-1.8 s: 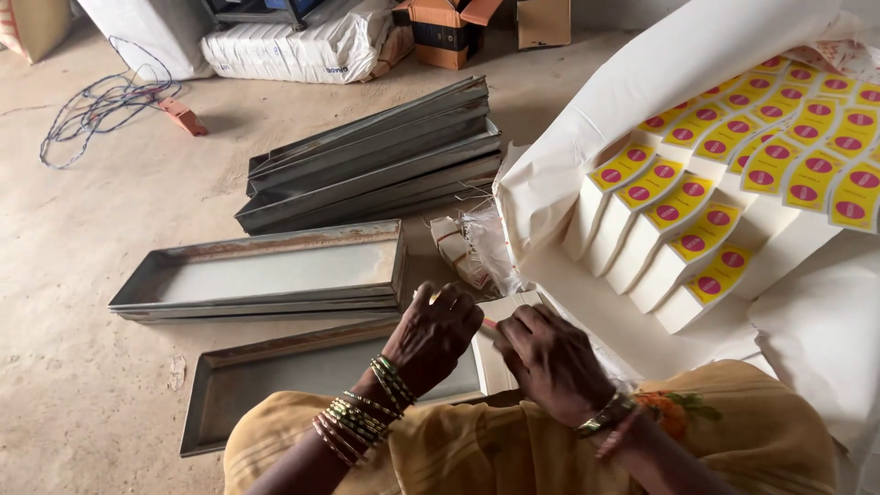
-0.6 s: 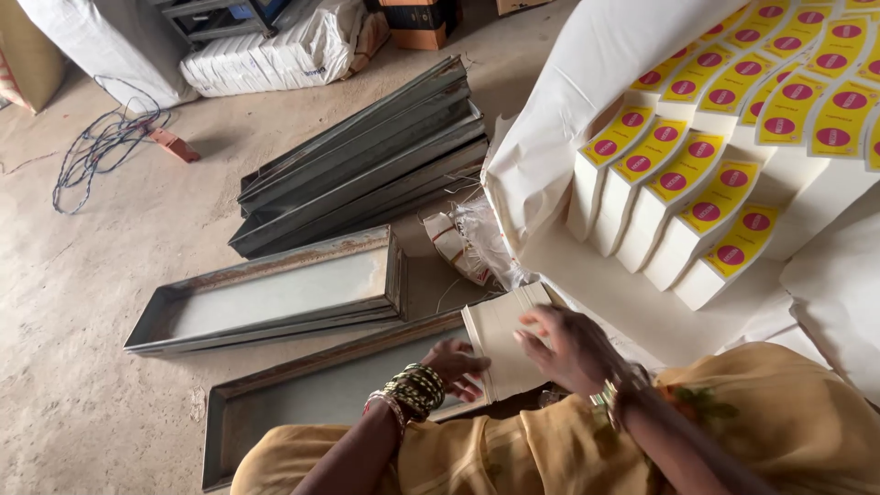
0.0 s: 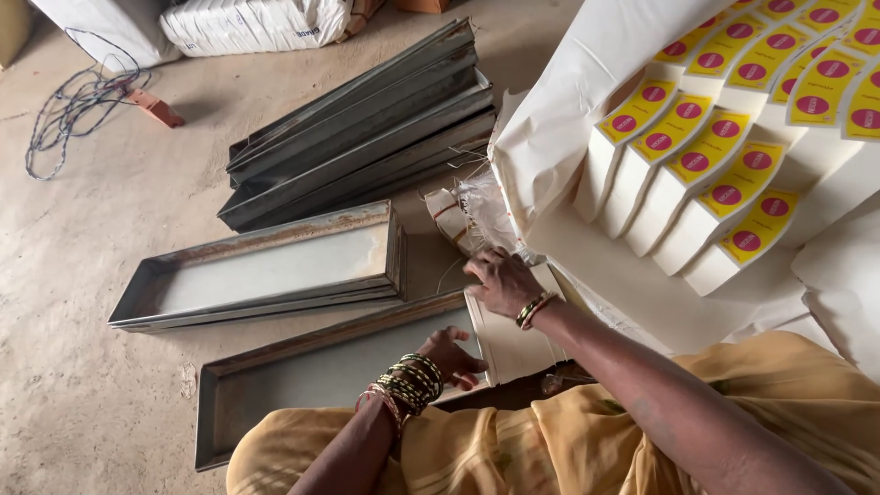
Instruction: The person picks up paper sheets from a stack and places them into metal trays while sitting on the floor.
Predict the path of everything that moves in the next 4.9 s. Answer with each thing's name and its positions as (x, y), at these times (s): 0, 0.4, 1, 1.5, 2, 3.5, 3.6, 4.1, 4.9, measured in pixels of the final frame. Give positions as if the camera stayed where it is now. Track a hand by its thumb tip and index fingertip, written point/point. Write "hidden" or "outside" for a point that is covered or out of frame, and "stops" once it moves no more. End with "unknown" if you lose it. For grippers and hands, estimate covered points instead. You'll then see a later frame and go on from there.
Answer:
bundle of yellow printed paper sheets: (759, 226) (759, 226) (759, 226) (758, 175) (753, 174) (789, 398) (764, 438) (786, 468) (783, 449)
left hand: (484, 364)/(471, 338) (485, 365)/(483, 349) (655, 208)/(654, 187) (746, 183)/(748, 141) (735, 179)/(746, 142) (737, 396)/(716, 315) (708, 406)/(693, 333) (735, 490)/(723, 396) (713, 473)/(720, 394)
right hand: (465, 293)/(469, 270) (451, 326)/(455, 270) (697, 249)/(741, 202) (705, 240)/(724, 197) (710, 233)/(721, 200) outside/(858, 377) outside (826, 477)/(829, 428) (816, 478)/(842, 407)

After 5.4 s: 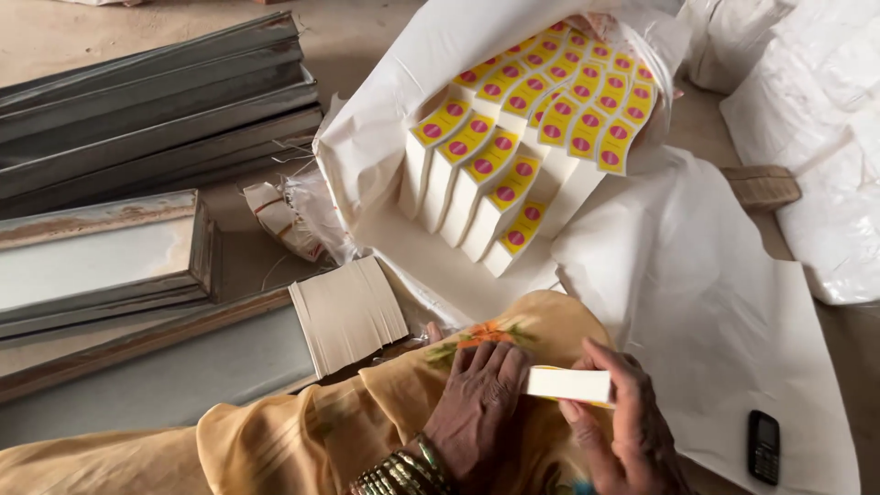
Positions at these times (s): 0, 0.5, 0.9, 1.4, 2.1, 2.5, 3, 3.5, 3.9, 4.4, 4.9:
bundle of yellow printed paper sheets: (564, 385) (371, 348) (280, 330) (309, 348) hidden hidden hidden hidden hidden hidden hidden
bundle of yellow printed paper sheets: (523, 227) (523, 227) (523, 227) (523, 227) (523, 227) (523, 227) (523, 227) (532, 219) (533, 212) stops
left hand: (519, 402)/(525, 358) (387, 373)/(401, 360) (288, 350)/(269, 355) (322, 337)/(311, 357) (322, 326)/(306, 300) (326, 330)/(294, 290) (398, 280)/(377, 228) (541, 212)/(540, 177) (542, 211)/(535, 175) (541, 209)/(532, 175) (534, 212)/(532, 174)

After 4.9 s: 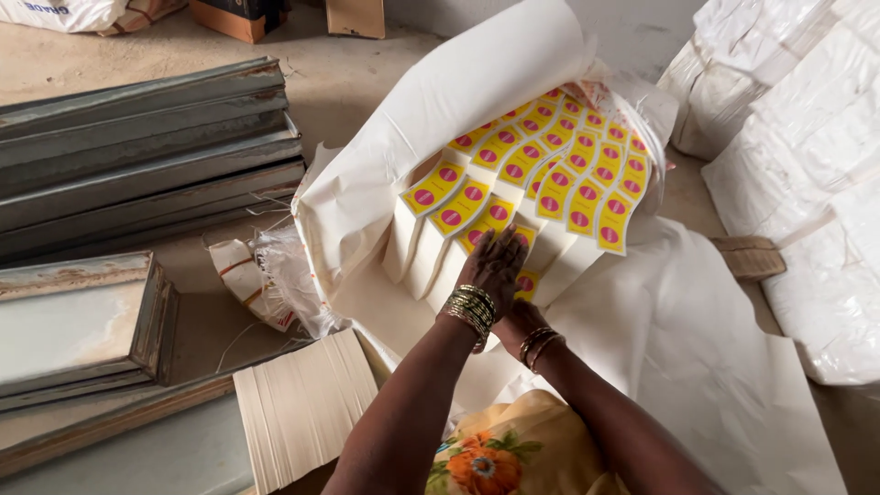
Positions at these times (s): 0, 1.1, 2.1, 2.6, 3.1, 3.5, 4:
bundle of yellow printed paper sheets: (524, 287) outside outside outside outside outside outside
left hand: (523, 286)/(523, 243) outside outside outside outside outside outside
right hand: (497, 319)/(492, 308) outside outside outside outside outside outside

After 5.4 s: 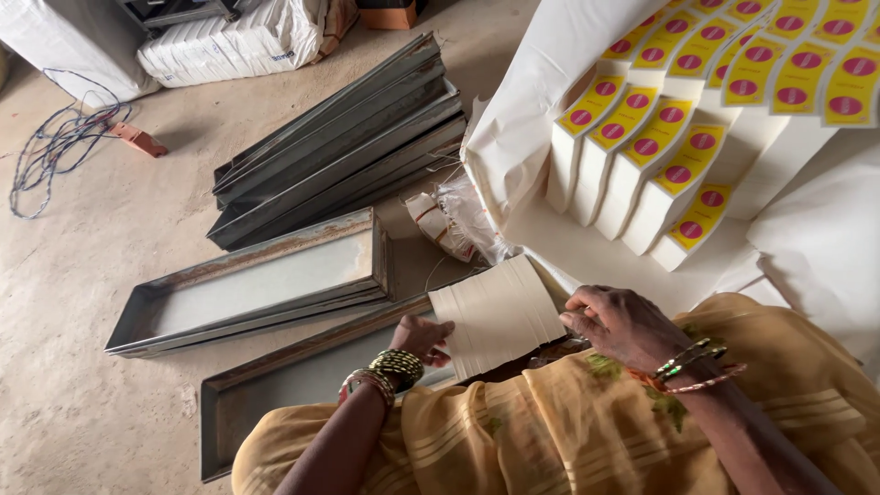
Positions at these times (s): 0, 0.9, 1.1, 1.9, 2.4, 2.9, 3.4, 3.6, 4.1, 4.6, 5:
bundle of yellow printed paper sheets: (700, 216) (699, 205) (697, 205) (705, 189) (708, 194) (704, 183) (744, 168) outside (736, 395) (718, 397) (725, 410)
left hand: (452, 324)/(445, 338) (693, 179)/(697, 139) (688, 179)/(690, 140) (696, 176)/(691, 135) (702, 176)/(690, 133) (692, 173)/(681, 132) (689, 174)/(679, 132) (688, 172)/(684, 128) (663, 409)/(677, 333) (649, 404)/(652, 367) (687, 436)/(675, 383)
right hand: (564, 318)/(574, 309) (672, 251)/(698, 189) (677, 245)/(695, 202) (682, 237)/(688, 217) (695, 235)/(697, 233) (712, 214)/(707, 194) (740, 178)/(742, 163) outside (842, 386)/(773, 363) (776, 425)/(840, 359) (766, 431)/(798, 374)

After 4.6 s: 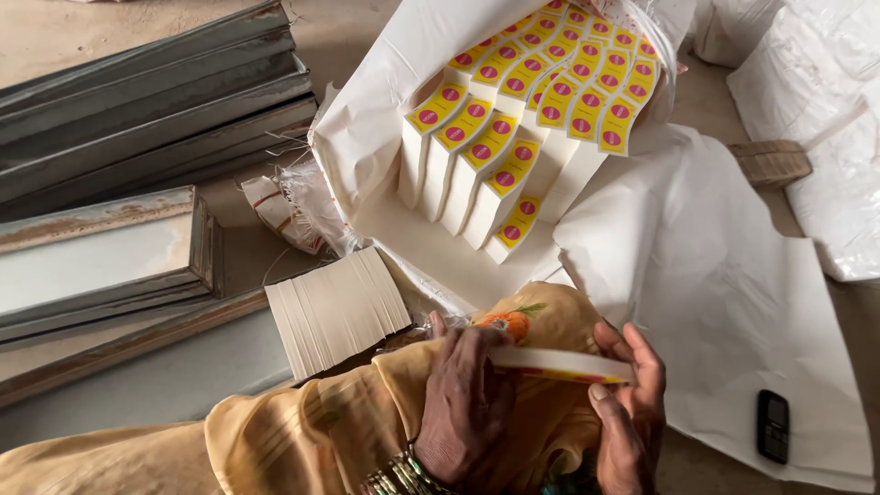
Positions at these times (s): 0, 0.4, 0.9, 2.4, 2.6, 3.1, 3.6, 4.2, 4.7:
bundle of yellow printed paper sheets: (557, 366) (561, 376) (574, 371) (254, 320) (254, 319) (272, 342) hidden hidden hidden
left hand: (506, 381)/(510, 347) (536, 403)/(528, 358) (510, 394)/(517, 346) (254, 336)/(245, 345) (271, 325)/(256, 336) (274, 321)/(273, 346) (396, 218)/(389, 207) (521, 194)/(520, 154) (524, 190)/(521, 153)
right hand: (593, 384)/(626, 328) (584, 391)/(603, 343) (601, 393)/(600, 347) (482, 313)/(480, 306) (482, 317)/(482, 307) (472, 320)/(476, 310) (519, 251)/(532, 230) (494, 253)/(510, 203) (515, 247)/(510, 237)

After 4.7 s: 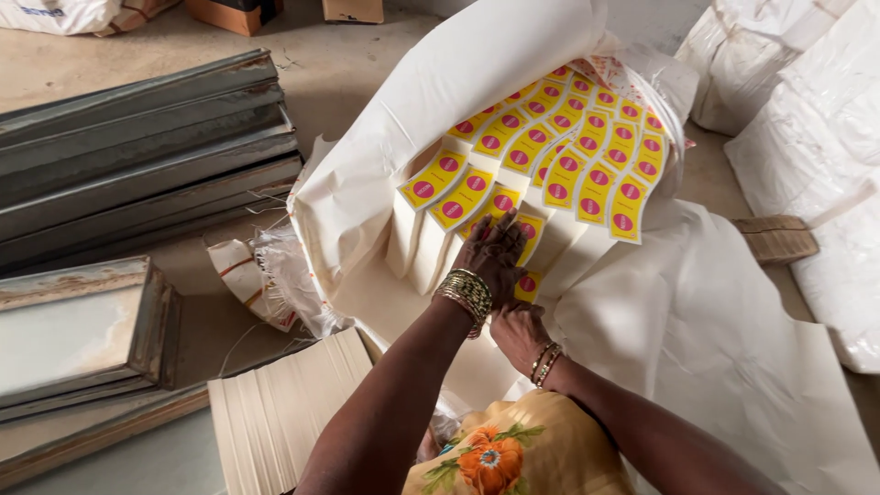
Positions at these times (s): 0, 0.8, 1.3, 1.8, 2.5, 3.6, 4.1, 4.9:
bundle of yellow printed paper sheets: (523, 292) (509, 288) (514, 285) (531, 282) outside hidden hidden outside
left hand: (526, 275)/(524, 233) (520, 272)/(518, 228) (522, 273)/(519, 229) (523, 276)/(519, 231) outside unknown
right hand: (513, 329)/(508, 318) (498, 332)/(504, 321) (508, 309)/(515, 296) (533, 290)/(536, 275) outside unknown

